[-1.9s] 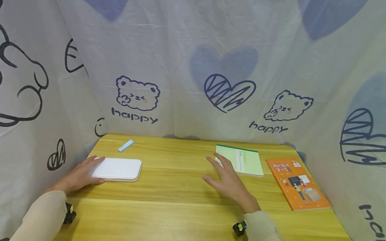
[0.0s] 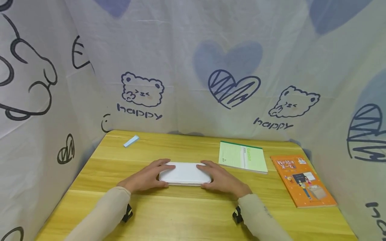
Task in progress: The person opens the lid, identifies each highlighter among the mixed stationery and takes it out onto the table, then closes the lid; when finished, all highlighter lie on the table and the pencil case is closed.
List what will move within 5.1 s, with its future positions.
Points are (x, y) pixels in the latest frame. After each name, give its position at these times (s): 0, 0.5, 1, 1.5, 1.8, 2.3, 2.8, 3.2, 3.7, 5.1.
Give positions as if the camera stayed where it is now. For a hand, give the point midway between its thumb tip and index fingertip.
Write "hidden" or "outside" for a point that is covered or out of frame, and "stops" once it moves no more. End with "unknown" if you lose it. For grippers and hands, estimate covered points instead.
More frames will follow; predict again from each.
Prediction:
orange highlighter: hidden hidden hidden (181, 171) (181, 171) (181, 171) (181, 171) (181, 171) (181, 171) (190, 171)
left hand: (171, 173) (172, 171) (170, 163) (167, 152) (159, 144) (167, 163) (167, 166) (169, 169) (172, 169) (186, 168)
right hand: (197, 172) (197, 171) (205, 165) (202, 169) stops

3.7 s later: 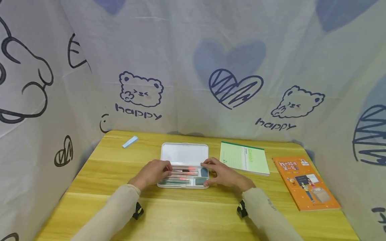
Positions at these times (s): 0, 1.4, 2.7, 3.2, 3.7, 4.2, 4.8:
left hand: (172, 170) (186, 170) (172, 170) (176, 170) (177, 170) (172, 169) (173, 170)

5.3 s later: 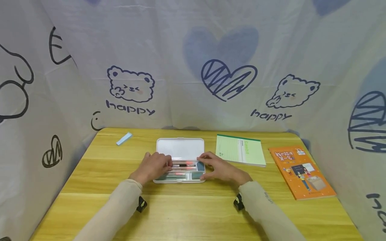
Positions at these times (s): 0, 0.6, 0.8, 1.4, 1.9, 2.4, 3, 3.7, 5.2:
orange highlighter: (181, 168) (182, 168) (182, 168) (183, 168) (171, 169) (170, 167) (156, 193) (154, 196) (153, 196)
left hand: (172, 166) (191, 165) (190, 166) (185, 167) (167, 167) (161, 165) (146, 187) (145, 192) (159, 166)

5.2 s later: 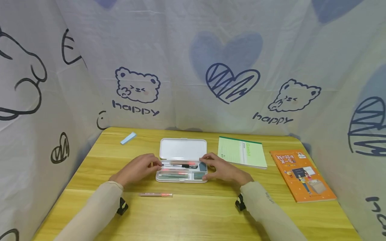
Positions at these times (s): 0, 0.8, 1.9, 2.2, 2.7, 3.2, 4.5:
orange highlighter: (174, 171) (175, 171) (155, 202) stops
left hand: (162, 165) (166, 168) (147, 198) (147, 201) (148, 202) (155, 177) (171, 164)

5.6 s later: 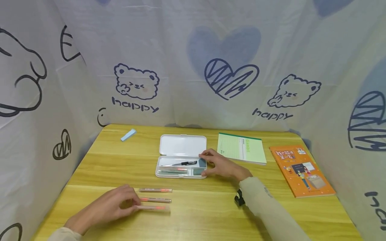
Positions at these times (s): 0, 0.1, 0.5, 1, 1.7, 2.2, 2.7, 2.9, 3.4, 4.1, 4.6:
left hand: (142, 204) (141, 206) (142, 210) (144, 201) (149, 194) (143, 201) (143, 209) stops

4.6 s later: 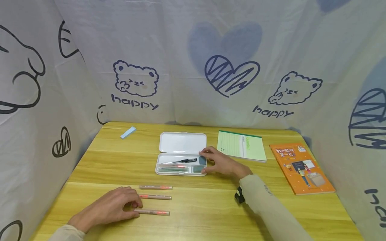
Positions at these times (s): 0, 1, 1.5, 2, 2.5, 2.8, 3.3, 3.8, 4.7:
green highlighter: (173, 169) (173, 169) (173, 169) (173, 169) (173, 169) (173, 169) (173, 169) (173, 166) (191, 186)
left hand: (143, 207) (156, 158) (165, 156) stops
right hand: (198, 160) (198, 159) (199, 159) (198, 157) (185, 165) (183, 166) (183, 166) (183, 163) (203, 182)

